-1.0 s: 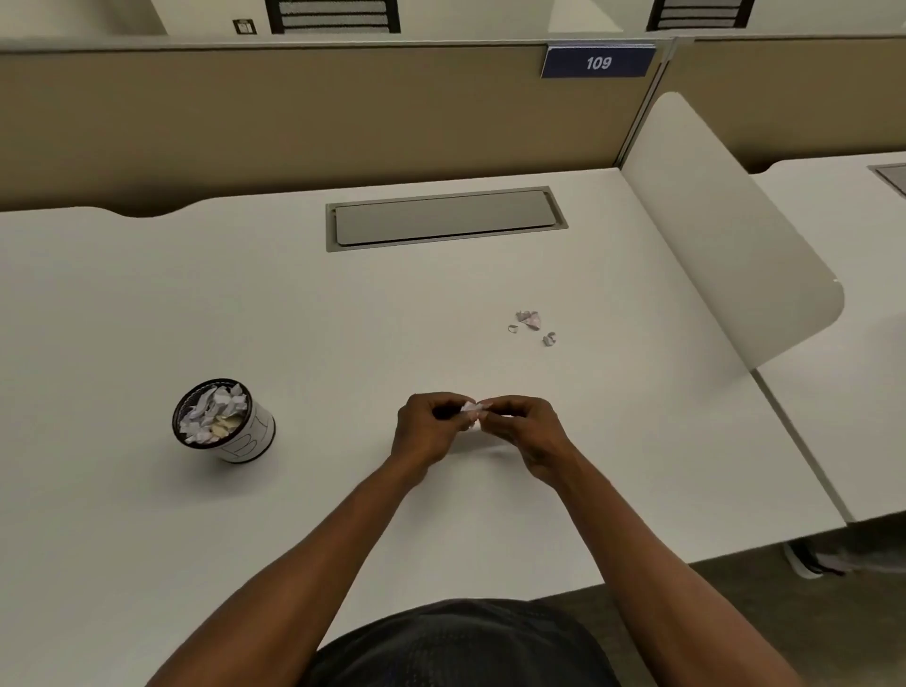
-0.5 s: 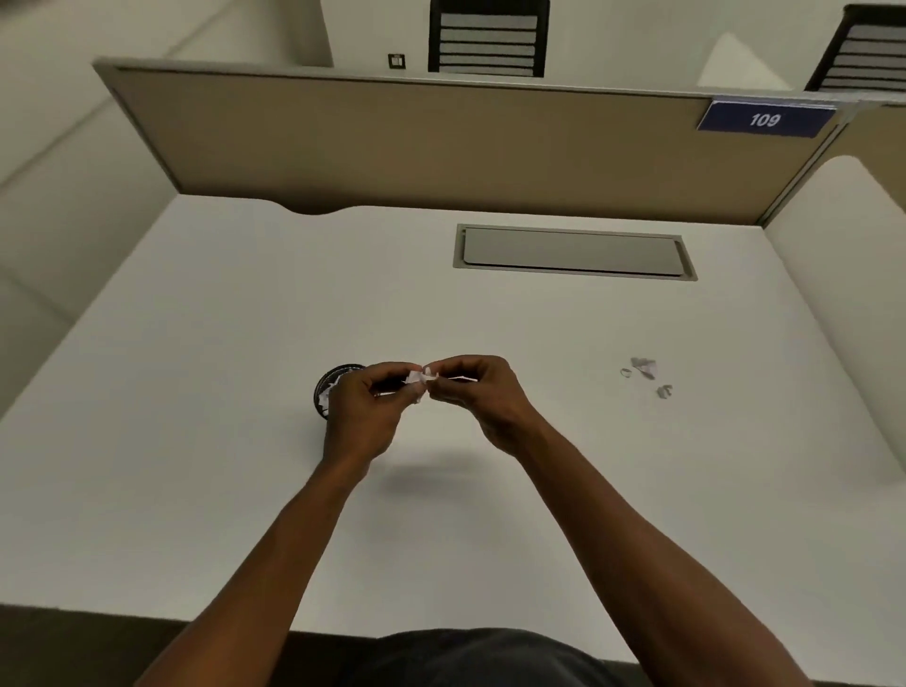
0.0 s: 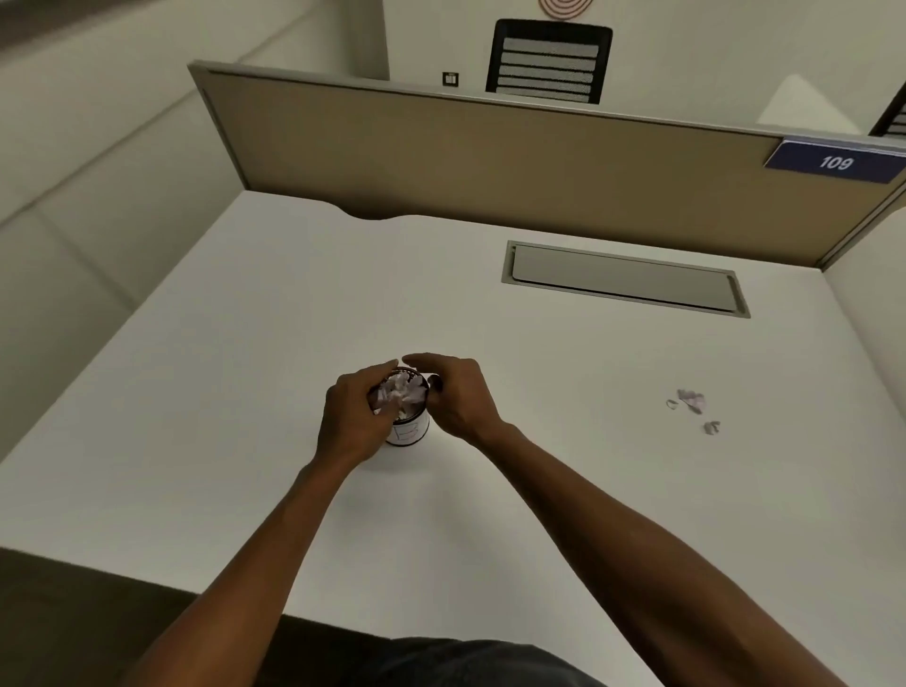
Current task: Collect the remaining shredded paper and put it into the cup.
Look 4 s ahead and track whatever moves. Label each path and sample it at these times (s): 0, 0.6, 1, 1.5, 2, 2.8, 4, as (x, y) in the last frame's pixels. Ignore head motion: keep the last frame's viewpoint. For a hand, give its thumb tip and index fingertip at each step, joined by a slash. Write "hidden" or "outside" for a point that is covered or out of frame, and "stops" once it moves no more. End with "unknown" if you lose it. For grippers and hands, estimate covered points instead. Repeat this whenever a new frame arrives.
bunch of crumpled white paper scraps: (694, 407) (694, 407) (694, 407) (694, 407) (669, 443) (585, 437) hidden
left hand: (394, 401)/(396, 363) (396, 421)/(380, 374) (609, 439)/(608, 392) (677, 430)/(679, 391) (677, 429)/(690, 402) (595, 434)/(599, 425) (392, 434)/(394, 381)
right hand: (412, 381)/(409, 364) (427, 424)/(425, 391) (714, 459)/(742, 436) (682, 476)/(681, 444) (709, 441)/(723, 420) (606, 439)/(603, 428) (419, 420)/(414, 383)

